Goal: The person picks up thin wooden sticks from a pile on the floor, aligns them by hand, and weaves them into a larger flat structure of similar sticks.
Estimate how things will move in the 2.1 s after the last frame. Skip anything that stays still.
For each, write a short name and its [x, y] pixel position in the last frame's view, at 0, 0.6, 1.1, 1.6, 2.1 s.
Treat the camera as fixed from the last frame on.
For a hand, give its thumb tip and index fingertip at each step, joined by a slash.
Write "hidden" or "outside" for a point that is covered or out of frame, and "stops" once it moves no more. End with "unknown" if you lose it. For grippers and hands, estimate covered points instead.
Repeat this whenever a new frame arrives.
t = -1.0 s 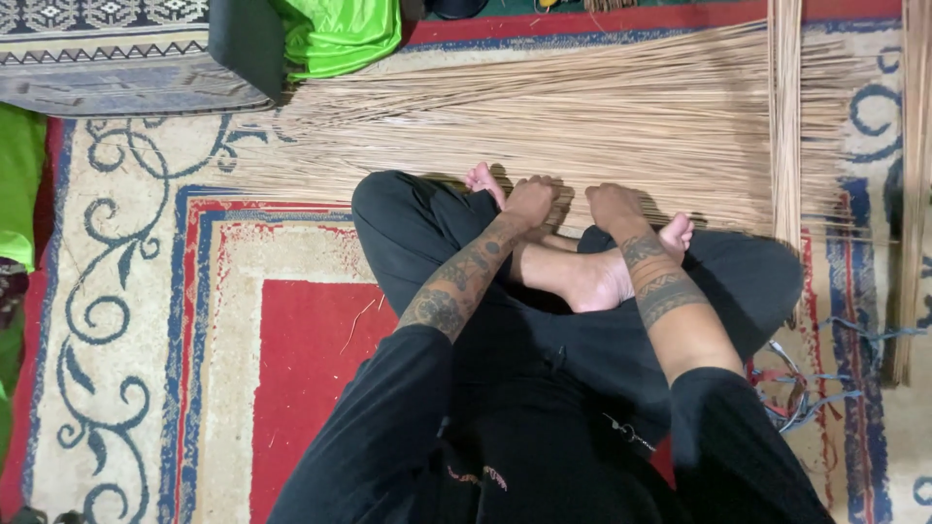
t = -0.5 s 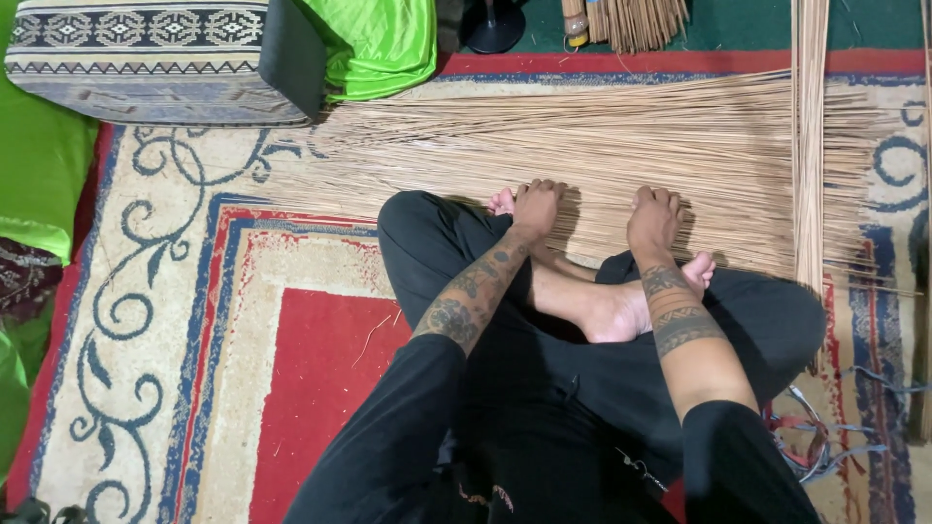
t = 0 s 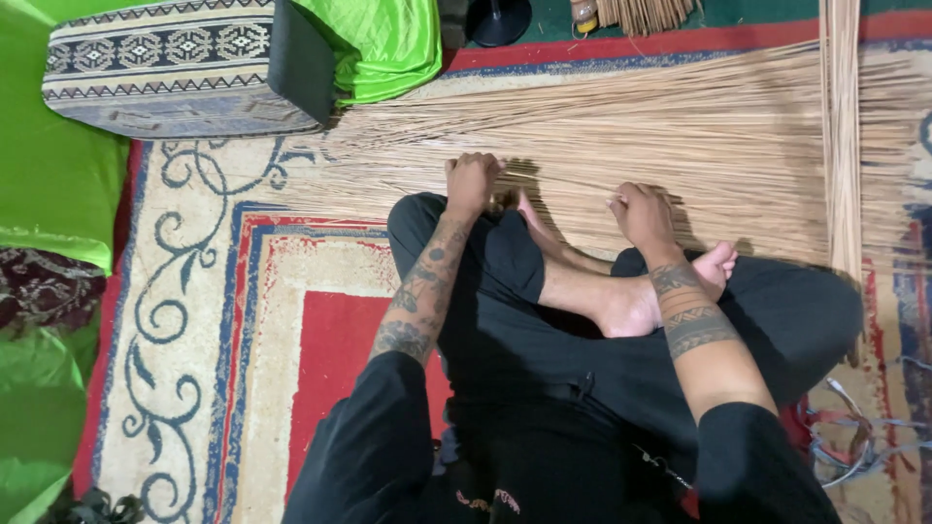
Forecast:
thin wooden stick: [561, 180] [573, 180] [551, 164] [328, 149] hidden
left hand: [504, 166]/[497, 169] [534, 176]/[536, 178] [475, 139]/[434, 137] [381, 153]/[400, 143] [439, 142]/[432, 125]
right hand: [610, 200]/[615, 194] [606, 187]/[605, 182] [623, 190]/[619, 185] [605, 202]/[606, 197] [687, 178]/[679, 163]

